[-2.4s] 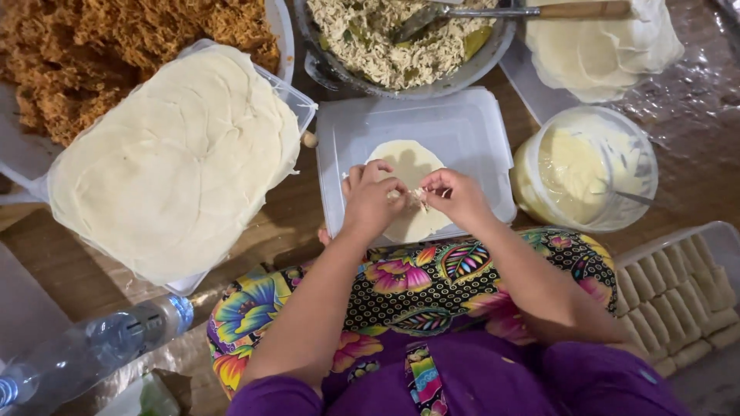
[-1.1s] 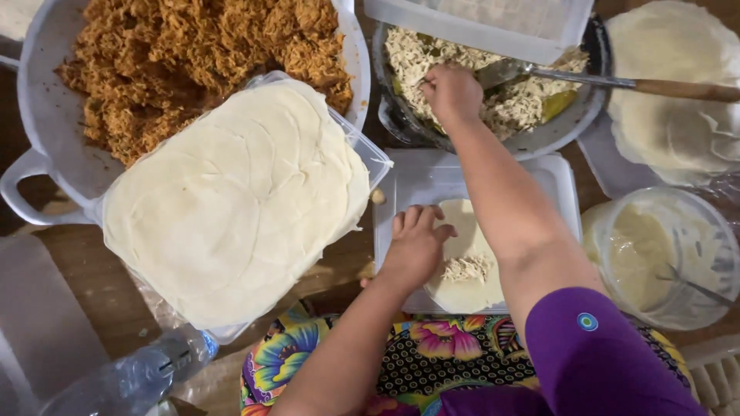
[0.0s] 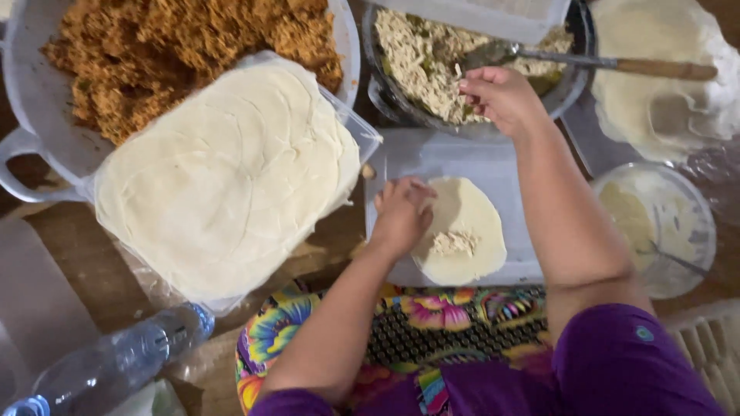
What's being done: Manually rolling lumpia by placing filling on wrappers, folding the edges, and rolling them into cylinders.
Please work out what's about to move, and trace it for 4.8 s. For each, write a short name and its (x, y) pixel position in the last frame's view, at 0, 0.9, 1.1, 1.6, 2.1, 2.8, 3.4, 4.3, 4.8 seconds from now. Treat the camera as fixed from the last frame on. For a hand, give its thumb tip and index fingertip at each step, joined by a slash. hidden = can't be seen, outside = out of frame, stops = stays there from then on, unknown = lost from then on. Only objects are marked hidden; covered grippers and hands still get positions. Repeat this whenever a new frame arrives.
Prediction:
pinch of pale shredded filling: (461, 83) (493, 267) (484, 264) (472, 258) (465, 267) (465, 267) (476, 261) (474, 256) hidden
left hand: (428, 211)/(436, 198) (449, 256)/(441, 262) (451, 252)/(439, 257) (449, 238)/(444, 241) (438, 238)/(437, 229) (404, 234)/(399, 229) (459, 261)/(457, 253) (448, 277)/(440, 279) (436, 239)/(435, 237)
right hand: (461, 85)/(461, 85) (485, 260)/(486, 245) (484, 254)/(483, 251) (475, 249)/(471, 233) (500, 142)/(504, 136) (440, 234)/(440, 236) (482, 254)/(478, 251) (493, 293)/(496, 281) (458, 266)/(457, 246)

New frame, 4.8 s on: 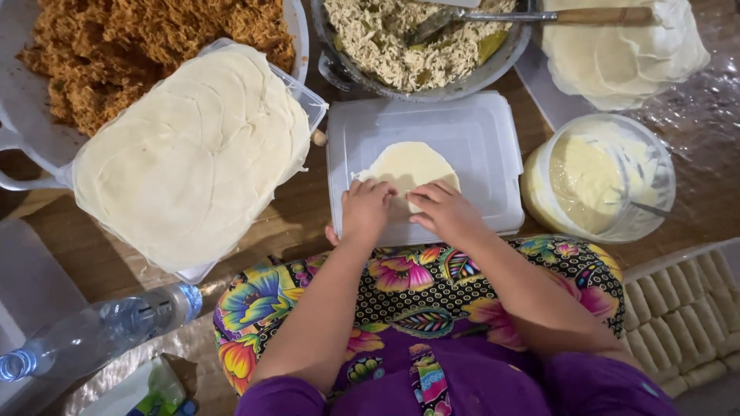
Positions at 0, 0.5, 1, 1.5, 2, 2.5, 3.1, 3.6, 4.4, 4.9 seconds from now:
left hand: (391, 197)/(391, 196) (383, 205)/(381, 199) (374, 222)/(379, 218) (414, 226)/(418, 214) (413, 212)/(404, 207) (419, 222)/(406, 201) (424, 220)/(406, 193) (405, 211)/(396, 203) (412, 225)/(402, 194) (411, 208)/(407, 193)
right hand: (411, 219)/(408, 200) (405, 219)/(400, 208) (411, 224)/(394, 203) (466, 203)/(467, 203) (429, 210)/(427, 207) (426, 188)/(423, 179) (423, 181)/(424, 175) (412, 169)/(418, 165) (434, 171)/(432, 165) (424, 211)/(427, 198)

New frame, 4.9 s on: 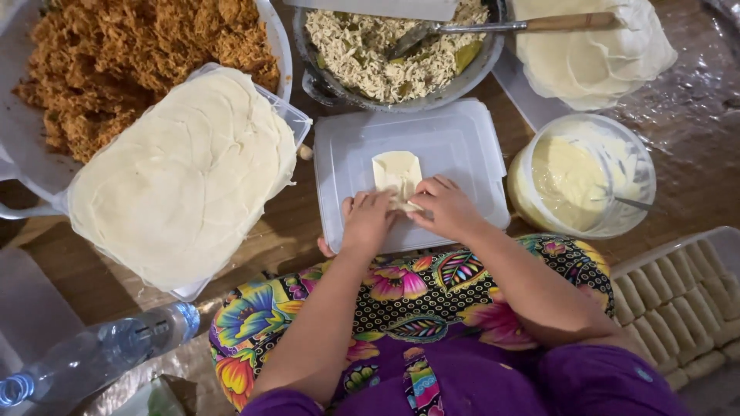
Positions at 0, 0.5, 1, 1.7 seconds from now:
round pale lumpia wrapper: (398, 183) (396, 176) (393, 164) (395, 151)
left hand: (398, 214)/(394, 199) (394, 209)/(388, 194) (381, 175)/(386, 170) (376, 151)/(377, 142)
right hand: (410, 216)/(413, 203) (414, 205)/(409, 193) (410, 174)/(400, 169) (412, 147)/(411, 141)

